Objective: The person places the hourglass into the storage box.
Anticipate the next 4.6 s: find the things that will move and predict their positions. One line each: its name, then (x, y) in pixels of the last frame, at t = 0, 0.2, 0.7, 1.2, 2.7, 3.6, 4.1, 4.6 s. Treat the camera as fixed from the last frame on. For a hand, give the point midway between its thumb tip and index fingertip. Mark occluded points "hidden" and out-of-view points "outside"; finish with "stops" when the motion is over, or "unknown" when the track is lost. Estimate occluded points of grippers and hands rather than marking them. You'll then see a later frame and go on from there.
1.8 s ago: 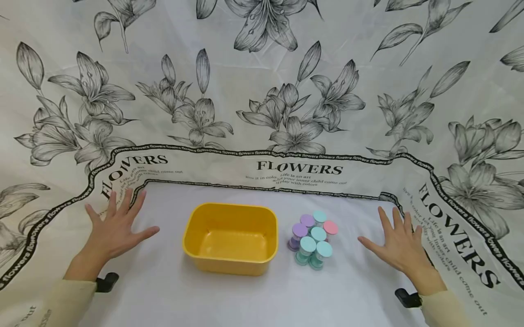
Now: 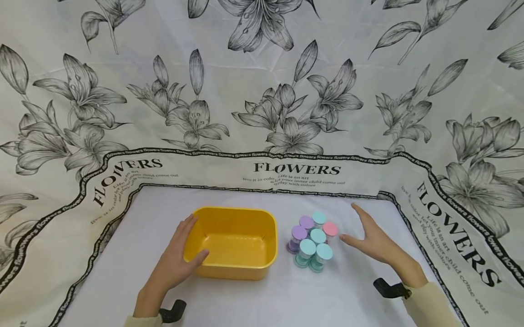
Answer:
pink hourglass: (328, 233) (328, 233) (328, 233) (328, 233) (298, 185) (238, 202) (218, 222) (208, 232)
right hand: (354, 219) (347, 221) (338, 226) (334, 229) (307, 178) (244, 195) (224, 218) (215, 231)

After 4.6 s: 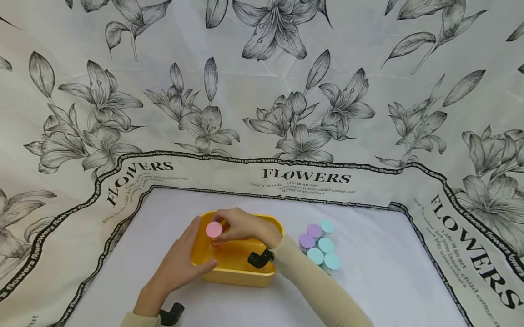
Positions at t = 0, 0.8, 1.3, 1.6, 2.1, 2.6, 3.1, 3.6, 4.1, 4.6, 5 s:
right hand: (222, 235) (222, 237) (222, 234) (231, 223) (267, 204) (329, 215) (359, 241) (347, 262) (341, 260) stops

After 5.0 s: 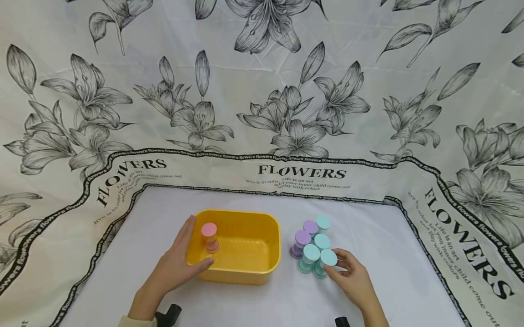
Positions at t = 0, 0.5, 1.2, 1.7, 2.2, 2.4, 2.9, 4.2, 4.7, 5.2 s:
teal hourglass: (325, 264) (330, 274) (275, 257) (224, 239) (215, 246) (212, 253) (204, 257) stops
right hand: (333, 256) (338, 265) (285, 251) (234, 234) (223, 241) (220, 248) (214, 253) (256, 205) (315, 209) (340, 215)

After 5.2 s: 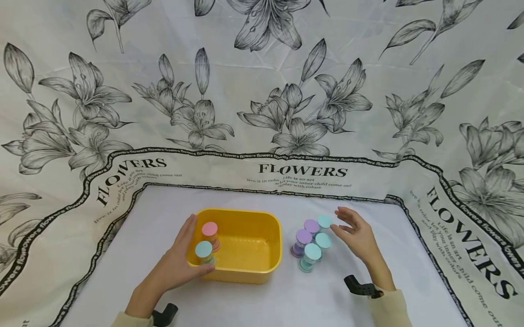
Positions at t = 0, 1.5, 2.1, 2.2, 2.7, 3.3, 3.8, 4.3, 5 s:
teal hourglass: (323, 225) (323, 225) (324, 226) (325, 225) (334, 209) (314, 198) (277, 200) (246, 211) (231, 225)
right hand: (341, 215) (331, 220) (329, 221) (331, 220) (343, 201) (321, 188) (283, 192) (252, 202) (237, 219)

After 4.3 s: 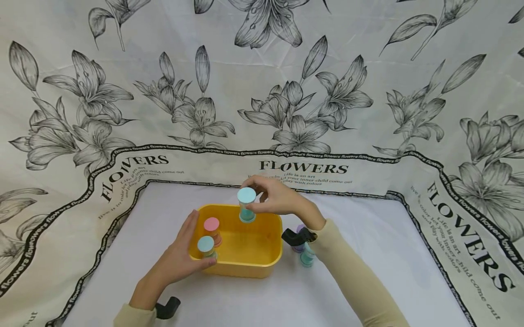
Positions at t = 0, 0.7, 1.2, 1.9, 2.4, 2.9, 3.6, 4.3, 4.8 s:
teal hourglass: (246, 205) (232, 219) (230, 226) stops
teal hourglass: (322, 237) (322, 237) (322, 237) (322, 237) (322, 237) (322, 237) (322, 237) (321, 239) (334, 230)
right hand: (253, 197) (239, 215) (235, 223) (234, 227) (235, 228) (251, 210) (332, 225) (329, 235) (344, 222)

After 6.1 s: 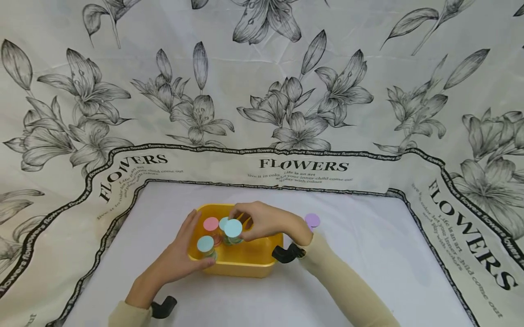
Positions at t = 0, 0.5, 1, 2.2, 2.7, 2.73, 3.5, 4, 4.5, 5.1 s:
teal hourglass: (233, 233) (225, 247) stops
purple hourglass: (312, 222) (312, 222) (312, 222) (312, 222) (312, 222) (312, 222) (312, 222) (312, 222) (313, 219) (306, 191)
right hand: (244, 229) (234, 241) (232, 244) (288, 206) (323, 201) (325, 202) (320, 220) (319, 221) (322, 214) (316, 187)

